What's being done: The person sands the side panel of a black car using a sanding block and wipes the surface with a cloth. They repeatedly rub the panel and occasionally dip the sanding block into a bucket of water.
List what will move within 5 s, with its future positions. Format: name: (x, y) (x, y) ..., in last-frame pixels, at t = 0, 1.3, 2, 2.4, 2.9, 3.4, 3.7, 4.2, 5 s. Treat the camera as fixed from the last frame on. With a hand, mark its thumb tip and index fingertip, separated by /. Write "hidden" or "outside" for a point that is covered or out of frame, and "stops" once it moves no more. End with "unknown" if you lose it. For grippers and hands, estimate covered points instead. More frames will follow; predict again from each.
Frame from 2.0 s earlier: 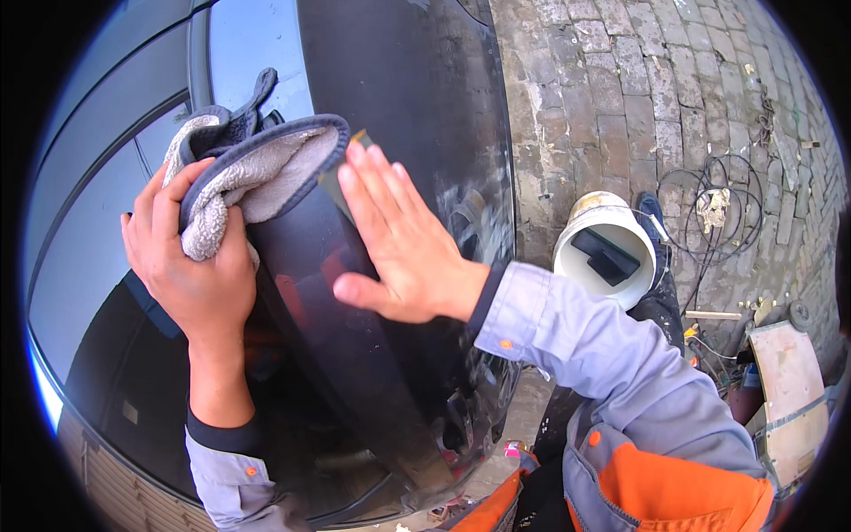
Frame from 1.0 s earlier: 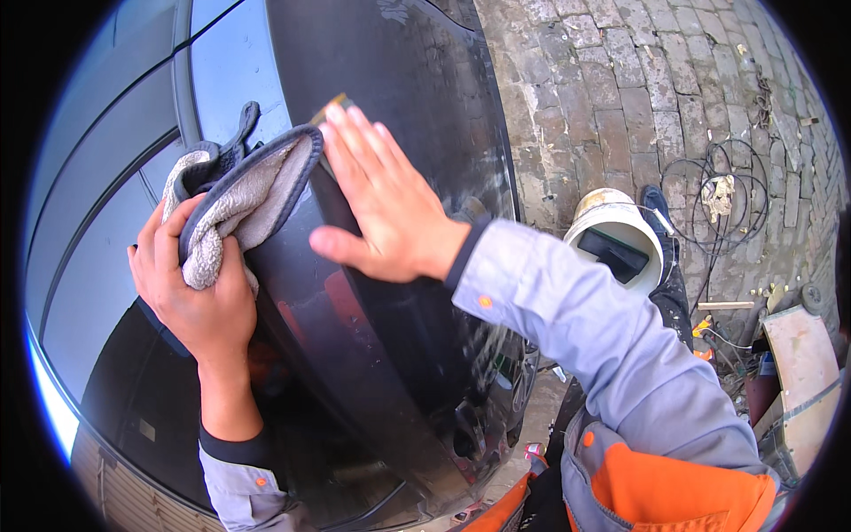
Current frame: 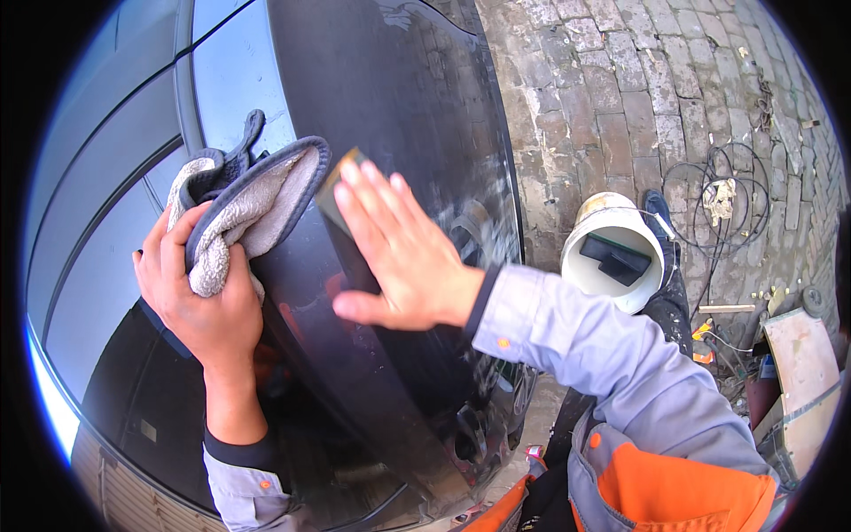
gray cloth with dark trim: (239, 199) (218, 198) (225, 188) (227, 183) (225, 179) stops
yellow-edged gray sandpaper: (347, 190) (368, 220) (323, 83) (415, 352) (416, 364) (413, 374) (343, 162) (347, 190) (405, 376)
left hand: (221, 240)/(205, 208) (216, 253)/(213, 209) (232, 238)/(220, 211) (228, 233)/(215, 203) (221, 227)/(206, 198) (218, 225)/(202, 196) stops
right hand: (357, 309)/(360, 211) (342, 333)/(347, 190) (312, 205)/(330, 91) (412, 422)/(394, 344) (409, 426)/(392, 352) (407, 438)/(392, 364) (340, 305)/(345, 188) (350, 325)/(348, 215) (395, 442)/(386, 364)

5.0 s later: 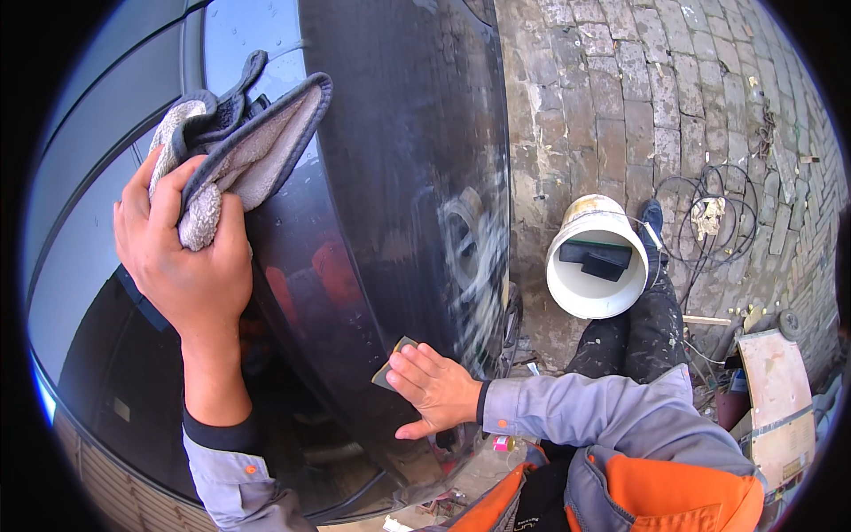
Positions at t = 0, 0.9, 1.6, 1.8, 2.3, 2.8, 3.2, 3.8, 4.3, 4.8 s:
yellow-edged gray sandpaper: (398, 366) (335, 156) (371, 263) (397, 335) (387, 312) (360, 234) (381, 298) (394, 311) (414, 362) (376, 265)
right hand: (384, 432)/(382, 354) (325, 304)/(336, 179) (349, 372)/(359, 260) (376, 418)/(390, 337) (355, 399)/(379, 311) (325, 345)/(354, 231) (343, 385)/(373, 289) (365, 395)/(379, 295) (390, 428)/(396, 351) (358, 371)/(368, 260)

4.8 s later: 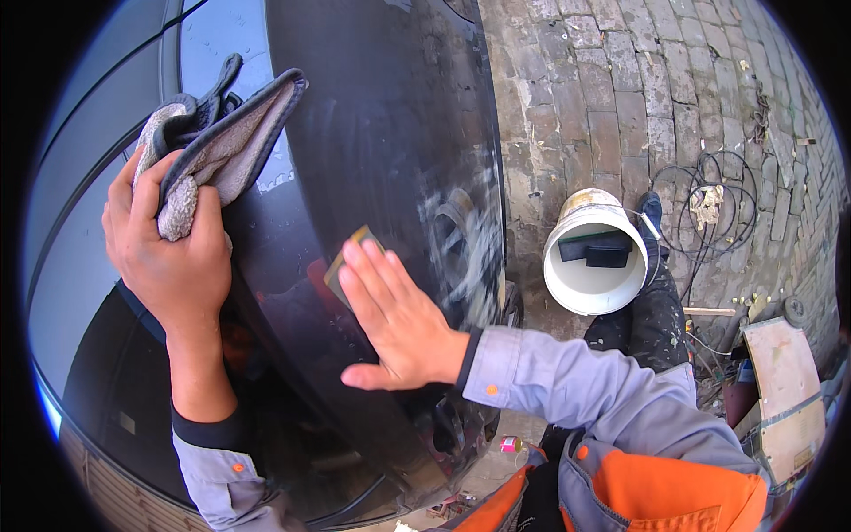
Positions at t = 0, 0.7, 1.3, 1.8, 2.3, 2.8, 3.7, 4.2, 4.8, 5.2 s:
gray cloth with dark trim: (210, 142) (206, 146) (207, 145) (208, 144) (210, 144) (211, 146) (165, 107) stops
yellow-edged gray sandpaper: (356, 266) (394, 319) (381, 218) (381, 268) (368, 278) (364, 253) (333, 151) (317, 84) (299, 23) (305, 28)
left hand: (186, 187)/(175, 153) (189, 193)/(177, 159) (191, 194)/(178, 159) (192, 193)/(180, 157) (193, 196)/(181, 160) (230, 177)/(189, 176) (160, 137)/(142, 131) (159, 138)/(140, 139) (164, 144)/(144, 144) (167, 142)/(147, 139)
right hand: (343, 375)/(347, 261) (378, 396)/(379, 304) (355, 321)/(373, 213) (359, 364)/(367, 253) (350, 376)/(352, 265) (347, 350)/(352, 242) (279, 278)/(309, 125) (268, 203)/(305, 81) (239, 140)/(290, 26) (262, 141)/(304, 39)

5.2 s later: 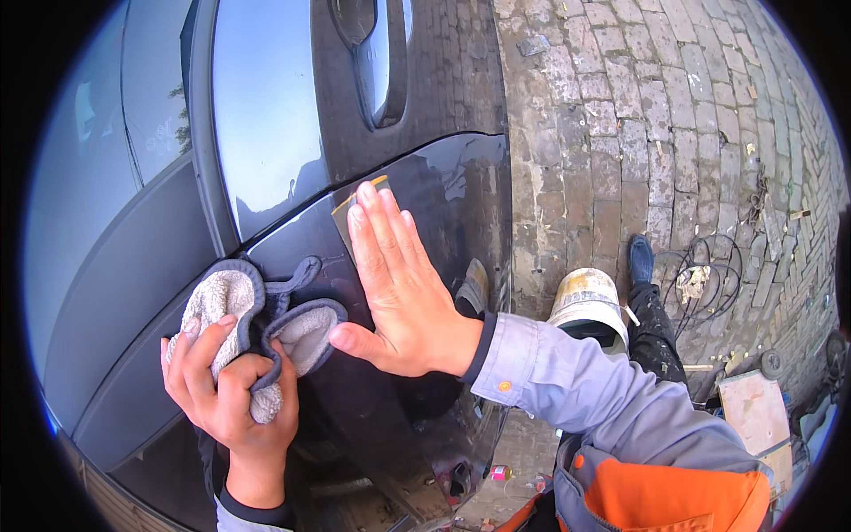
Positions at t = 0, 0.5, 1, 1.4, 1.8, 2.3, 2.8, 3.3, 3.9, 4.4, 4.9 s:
gray cloth with dark trim: (255, 327) (257, 324) (258, 326) (258, 330) (263, 332) (264, 345) stops
yellow-edged gray sandpaper: (366, 214) (352, 221) (365, 254) (410, 241) (390, 234) (395, 225) (413, 193) (406, 198) (403, 197) (415, 194) (375, 214)
left hand: (265, 352)/(259, 371) (263, 350)/(257, 370) (267, 353)/(260, 372) (266, 354)/(260, 375) (269, 359)/(265, 379) (266, 372)/(264, 393) (257, 376)/(258, 400) stops
right hand: (347, 339)/(369, 233) (339, 346)/(356, 236) (328, 373)/(354, 230) (386, 331)/(385, 227) (396, 297)/(370, 237) (409, 259)/(362, 228) (417, 228)/(379, 204) (416, 230)/(370, 209) (405, 253)/(366, 200) (414, 227)/(382, 190) (401, 238)/(363, 218)

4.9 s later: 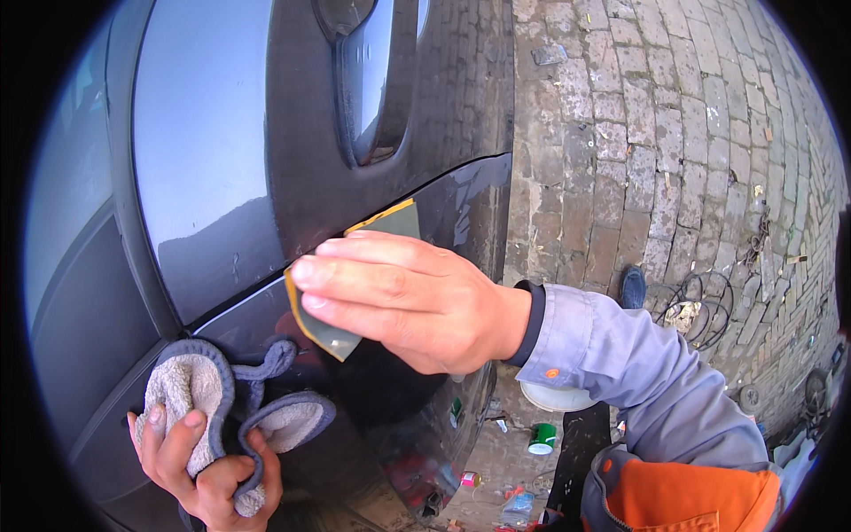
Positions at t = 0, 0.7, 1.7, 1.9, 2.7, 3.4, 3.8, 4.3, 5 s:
yellow-edged gray sandpaper: (354, 274) (385, 257) (435, 215) (481, 182) (456, 193) (363, 264) (359, 268) (375, 259) (401, 237)
right hand: (385, 301)/(338, 286) (384, 292)/(337, 272) (442, 250)/(417, 214) (471, 201)/(461, 160) (462, 213)/(450, 177) (353, 305)/(311, 262) (349, 310)/(309, 270) (358, 308)/(326, 258) (398, 276)/(359, 241)

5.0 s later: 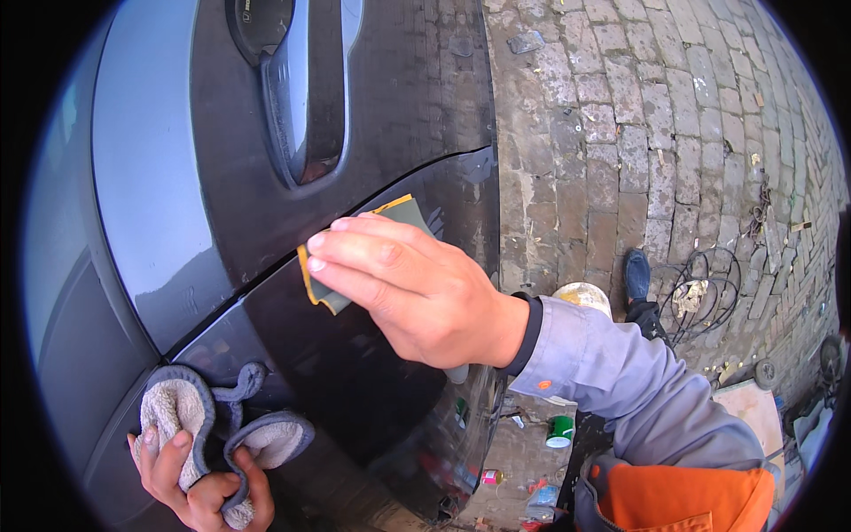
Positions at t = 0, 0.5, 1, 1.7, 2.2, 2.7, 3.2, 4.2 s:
gray cloth with dark trim: (215, 428) (217, 429) (213, 432) (212, 433) (220, 407) stops
yellow-edged gray sandpaper: (362, 250) (305, 300) (382, 231) (435, 196) (388, 390) (369, 355) (349, 308) (315, 298)
left hand: (218, 450)/(215, 478) (222, 453)/(218, 480) (229, 448)/(226, 475) (207, 451)/(208, 481) (230, 435)/(225, 462) stops
right hand: (367, 290)/(314, 260) (298, 367)/(249, 323) (388, 265)/(351, 239) (446, 216)/(424, 184) (374, 467)/(338, 404) (364, 450)/(324, 361) (347, 415)/(308, 313) (341, 422)/(285, 314)

